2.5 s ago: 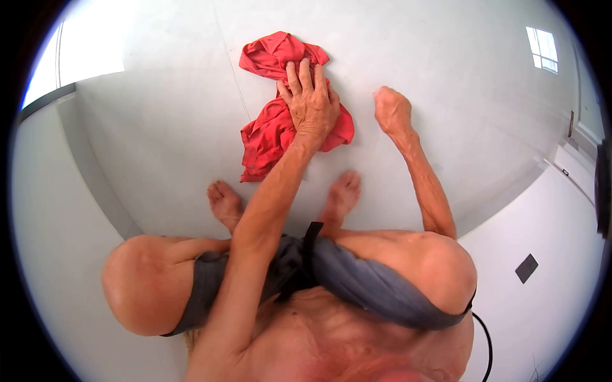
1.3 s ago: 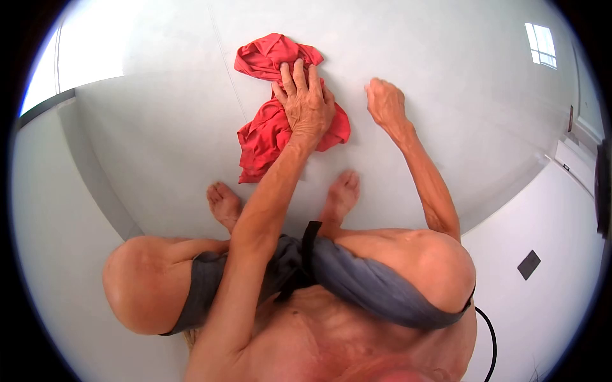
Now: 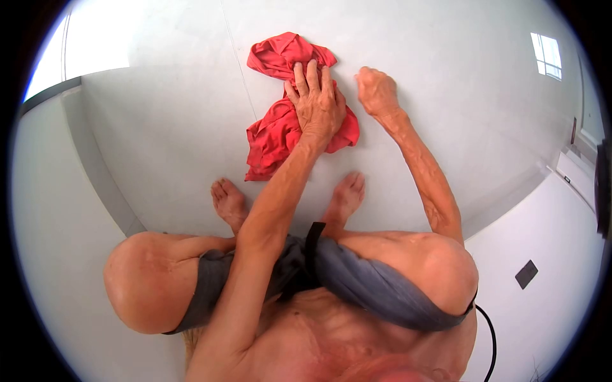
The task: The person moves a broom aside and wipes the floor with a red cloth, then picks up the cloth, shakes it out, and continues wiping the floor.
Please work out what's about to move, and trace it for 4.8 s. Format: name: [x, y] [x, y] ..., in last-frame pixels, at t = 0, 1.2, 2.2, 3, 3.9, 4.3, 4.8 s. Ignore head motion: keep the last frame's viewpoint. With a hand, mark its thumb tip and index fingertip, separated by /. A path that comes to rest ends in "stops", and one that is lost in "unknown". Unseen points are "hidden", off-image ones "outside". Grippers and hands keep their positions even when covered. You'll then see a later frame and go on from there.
red cloth: [293, 107] [292, 108] [304, 128] [290, 137] [285, 142] [287, 140] [285, 154]
left hand: [335, 91]/[326, 68] [335, 92]/[325, 69] [344, 130]/[333, 115] [326, 116]/[316, 114] [319, 115]/[309, 115] [328, 111]/[316, 113] [324, 132]/[313, 132]
right hand: [359, 76]/[363, 81] [353, 80]/[361, 86] [363, 135]/[367, 134] [338, 117]/[341, 116] [327, 129]/[330, 124] [332, 126]/[335, 123] [329, 142]/[333, 139]

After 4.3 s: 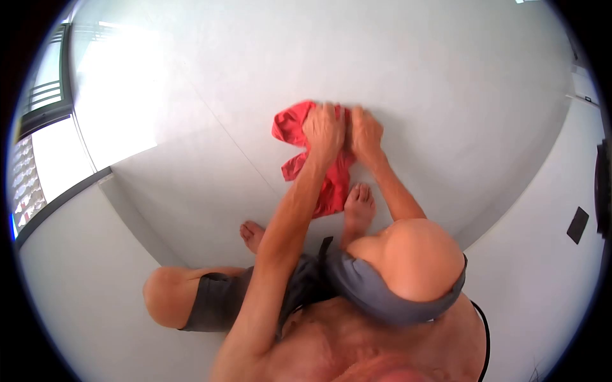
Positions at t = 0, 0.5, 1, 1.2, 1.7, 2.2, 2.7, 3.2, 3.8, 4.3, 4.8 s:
red cloth: [316, 153] [319, 166] [320, 154] [314, 162] [315, 160] [319, 143] [320, 140] [323, 140] [325, 140] [327, 131] [327, 137]
left hand: [342, 109]/[332, 116] [346, 130]/[336, 135] [327, 99]/[318, 110] [322, 105]/[312, 115] [320, 109]/[312, 116] [319, 84]/[312, 93] [320, 81]/[309, 87] [332, 94]/[326, 83] [333, 94]/[323, 106] [326, 73]/[319, 84] [320, 75]/[313, 84]
right hand: [353, 122]/[354, 118] [357, 139]/[359, 134] [338, 103]/[342, 101] [332, 115]/[336, 112] [332, 113]/[335, 110] [332, 89]/[334, 86] [333, 85]/[336, 82] [345, 90]/[351, 91] [344, 92]/[353, 97] [336, 77]/[340, 76] [334, 88]/[337, 80]

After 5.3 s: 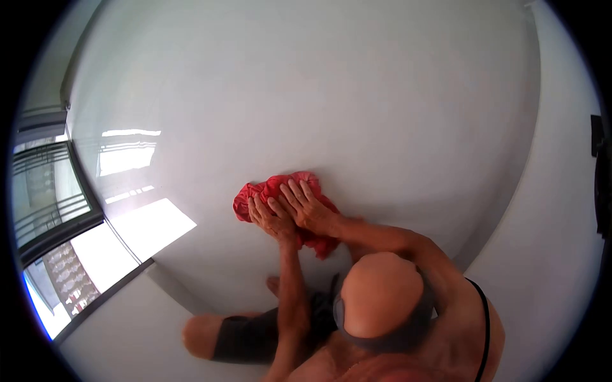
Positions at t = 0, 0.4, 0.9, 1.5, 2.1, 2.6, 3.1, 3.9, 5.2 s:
red cloth: [288, 206] [300, 164] [403, 179] [277, 140] [295, 145] [394, 138] [294, 162] [368, 151] [354, 144]
left hand: [269, 199]/[255, 195] [286, 154]/[271, 145] [416, 188]/[417, 167] [271, 134]/[258, 123] [290, 135]/[274, 128] [399, 130]/[399, 115] [279, 156]/[266, 146] [371, 146]/[360, 134] [342, 97]/[337, 96]
right hand: [294, 212]/[280, 196] [299, 167]/[292, 152] [401, 184]/[417, 171] [281, 141]/[276, 121] [303, 142]/[297, 126] [386, 140]/[402, 126] [287, 171]/[282, 151] [373, 160]/[375, 140] [354, 98]/[355, 94]

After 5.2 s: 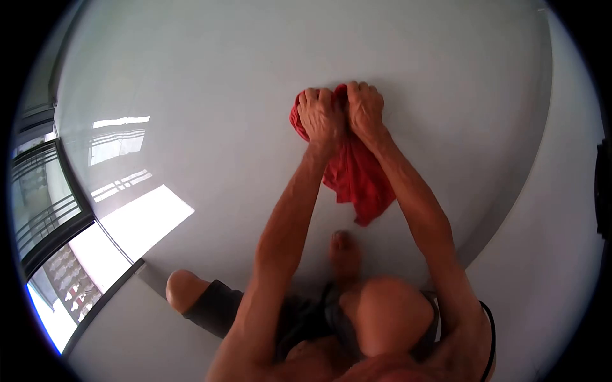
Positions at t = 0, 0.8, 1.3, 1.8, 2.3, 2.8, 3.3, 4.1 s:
red cloth: [348, 153] [353, 185] [395, 201] [355, 145] [336, 155] [371, 158] [368, 151] [331, 94]
left hand: [337, 97]/[330, 96] [345, 147]/[340, 150] [412, 183]/[412, 174] [352, 128]/[351, 110] [329, 130]/[328, 111] [375, 136]/[383, 127] [386, 155]/[400, 131] [347, 85]/[346, 78]
right hand: [350, 98]/[351, 95] [360, 146]/[360, 144] [397, 198]/[415, 186] [348, 142]/[366, 121] [332, 149]/[338, 123] [372, 147]/[390, 124] [385, 186]/[397, 161] [333, 97]/[347, 73]

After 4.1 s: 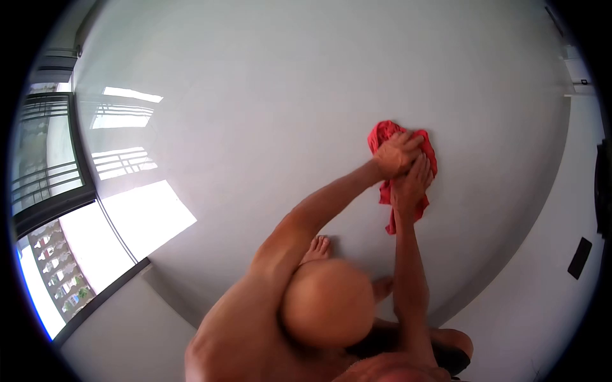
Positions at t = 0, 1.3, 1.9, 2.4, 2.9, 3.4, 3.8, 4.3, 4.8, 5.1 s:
red cloth: [402, 164] [358, 175] [338, 191] [340, 178] [341, 173] [334, 187] [293, 158] stops
left hand: [416, 161]/[416, 155] [367, 169]/[369, 153] [350, 178]/[350, 165] [344, 163]/[346, 149] [348, 155]/[352, 143] [328, 169]/[334, 157] [270, 140]/[273, 127] stops
right hand: [402, 167]/[421, 153] [369, 180]/[374, 159] [360, 169]/[364, 168] [355, 152]/[360, 150] [357, 148]/[361, 149] [355, 166]/[358, 167] [439, 233]/[418, 174] [425, 226]/[408, 188] [378, 139]/[386, 116] [367, 159]/[366, 125]

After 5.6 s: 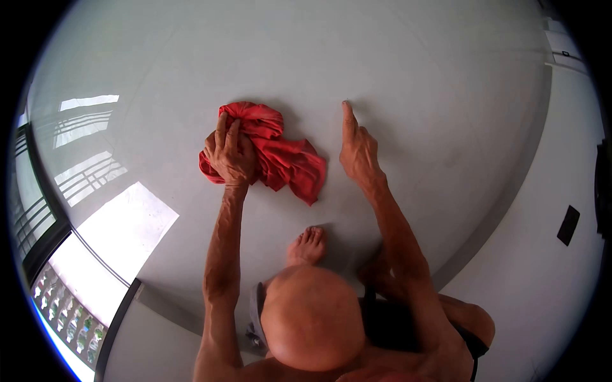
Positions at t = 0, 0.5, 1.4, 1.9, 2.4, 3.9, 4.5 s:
red cloth: [263, 150] [264, 151] [309, 154] [317, 155] [319, 150] [374, 159] [239, 232]
left hand: [236, 135]/[238, 119] [236, 135]/[237, 119] [322, 147]/[307, 134] [323, 142]/[316, 137] [326, 135]/[321, 134] [391, 157]/[392, 149] [235, 232]/[229, 235]
right hand: [347, 144]/[350, 106] [352, 137]/[352, 102] [345, 150]/[346, 149] [346, 145]/[348, 138] [347, 132]/[349, 129] [397, 148]/[406, 152] [236, 219]/[237, 213]

